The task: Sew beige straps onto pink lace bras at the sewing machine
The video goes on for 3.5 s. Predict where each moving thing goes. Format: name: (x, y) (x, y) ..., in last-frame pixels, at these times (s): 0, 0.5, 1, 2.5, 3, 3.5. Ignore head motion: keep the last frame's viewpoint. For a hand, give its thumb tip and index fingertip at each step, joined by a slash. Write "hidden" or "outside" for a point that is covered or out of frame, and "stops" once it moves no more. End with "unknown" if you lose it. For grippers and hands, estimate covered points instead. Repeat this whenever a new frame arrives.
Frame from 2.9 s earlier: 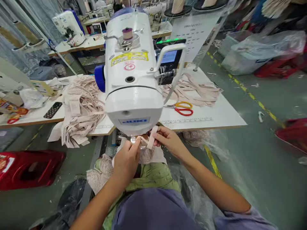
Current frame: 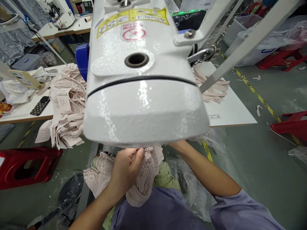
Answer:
pink lace bra: (144, 174) (146, 169) (147, 165) (144, 164) stops
left hand: (142, 149)/(147, 148) (138, 153)/(142, 146) (134, 155)/(139, 149) (134, 150)/(139, 143) (134, 149)/(139, 144) (132, 150)/(136, 145)
right hand: (146, 127)/(150, 132) (142, 125)/(142, 126) (144, 124)/(143, 126) (143, 126)/(141, 121) unknown

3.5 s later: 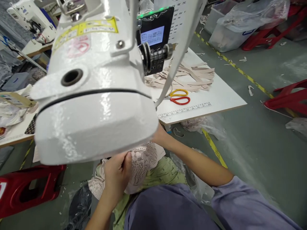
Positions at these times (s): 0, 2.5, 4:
pink lace bra: (142, 165) (147, 170) (133, 172)
left hand: (128, 154)/(132, 148) (112, 165)/(113, 163) (133, 194)/(140, 193)

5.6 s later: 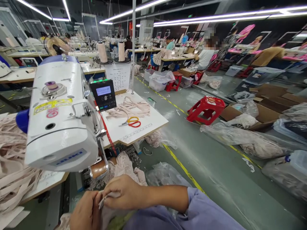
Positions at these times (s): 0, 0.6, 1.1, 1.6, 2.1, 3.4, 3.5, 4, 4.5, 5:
pink lace bra: (122, 171) (108, 207) (110, 207) (110, 205) (111, 190) (114, 175) (114, 174) (113, 175) (110, 177) (114, 199)
beige strap: (103, 200) (102, 193) (108, 193) (107, 192) (103, 172) hidden hidden hidden hidden (114, 172)
left hand: (100, 197)/(102, 200) (97, 202)/(101, 199) (99, 204)/(102, 201) (100, 195)/(104, 200) (88, 191)/(97, 178) (96, 180)/(99, 178) (97, 180)/(100, 178) (95, 183)/(98, 177) (91, 186)/(94, 177) (100, 201)/(106, 199)
right hand: (104, 204)/(101, 203) (107, 186)/(106, 190) (106, 197)/(107, 202) (105, 194)/(104, 196) unknown

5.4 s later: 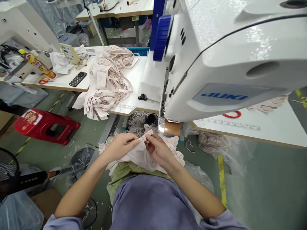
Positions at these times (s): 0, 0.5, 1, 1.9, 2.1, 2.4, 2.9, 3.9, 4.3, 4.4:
pink lace bra: (144, 155) (149, 152) (159, 151) (167, 154) (165, 153) (162, 151) (162, 151) (161, 154) (164, 151) (173, 159)
beige strap: (148, 135) (157, 148) (156, 147) (153, 145) hidden hidden hidden hidden (168, 146) (181, 142)
red and yellow scissors: (231, 114) (231, 114) (231, 114) (198, 158) (176, 159) (169, 155) (169, 157) (218, 118) (225, 115) (225, 115)
left hand: (138, 140)/(139, 145) (143, 139)/(144, 144) (151, 137)/(151, 143) (154, 138)/(156, 145) (156, 139)/(158, 146) (154, 143)/(156, 148) (156, 139)/(155, 146) (145, 138)/(150, 137) (170, 151)/(162, 154) (177, 145)/(171, 156)
right hand: (147, 135)/(144, 134) (149, 145)/(147, 141) (152, 142)/(149, 142) (201, 160)/(199, 150) (176, 165)/(175, 154) (172, 159)/(169, 151) (170, 164)/(168, 151) (209, 117)/(209, 118) (170, 161)/(160, 146) (183, 142)/(174, 145)

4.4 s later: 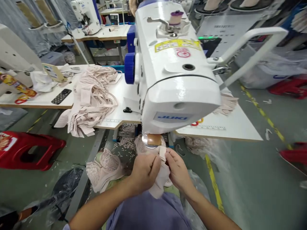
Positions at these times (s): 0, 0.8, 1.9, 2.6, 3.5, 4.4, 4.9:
pink lace bra: (157, 171) (163, 148) (156, 148) (158, 149) (157, 160) (148, 188) (166, 177)
beige strap: (163, 153) hidden hidden hidden (178, 170) hidden hidden
left hand: (159, 157)/(156, 169) (151, 142)/(151, 138) (144, 143)/(145, 140) (145, 143)/(148, 141) (155, 169)/(154, 160) (130, 166)/(128, 179) (169, 165)/(167, 172)
right hand: (165, 152)/(158, 156) (159, 125)/(158, 124) (159, 131)/(155, 129) (162, 131)/(159, 128) (161, 181)/(160, 180) (174, 167)/(173, 167) (174, 167)/(172, 169)

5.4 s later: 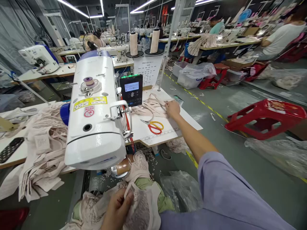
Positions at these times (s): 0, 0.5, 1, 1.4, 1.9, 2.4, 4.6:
pink lace bra: (141, 203) (132, 215) (129, 214) (135, 216) (135, 221) (130, 212) (128, 194)
beige strap: (161, 101) (138, 168) (141, 174) (136, 175) (138, 190) (140, 180) hidden
left hand: (134, 193)/(132, 205) (128, 191)/(129, 202) (131, 197)/(125, 212) (135, 196)/(130, 210) (136, 197)/(129, 213) (131, 195)/(123, 213) (123, 172)/(126, 171)
right hand: (165, 102)/(164, 104) (139, 168)/(137, 174) (130, 191)/(131, 194) (137, 162)/(136, 171) (134, 178)/(130, 182) (136, 195)/(137, 196) unknown

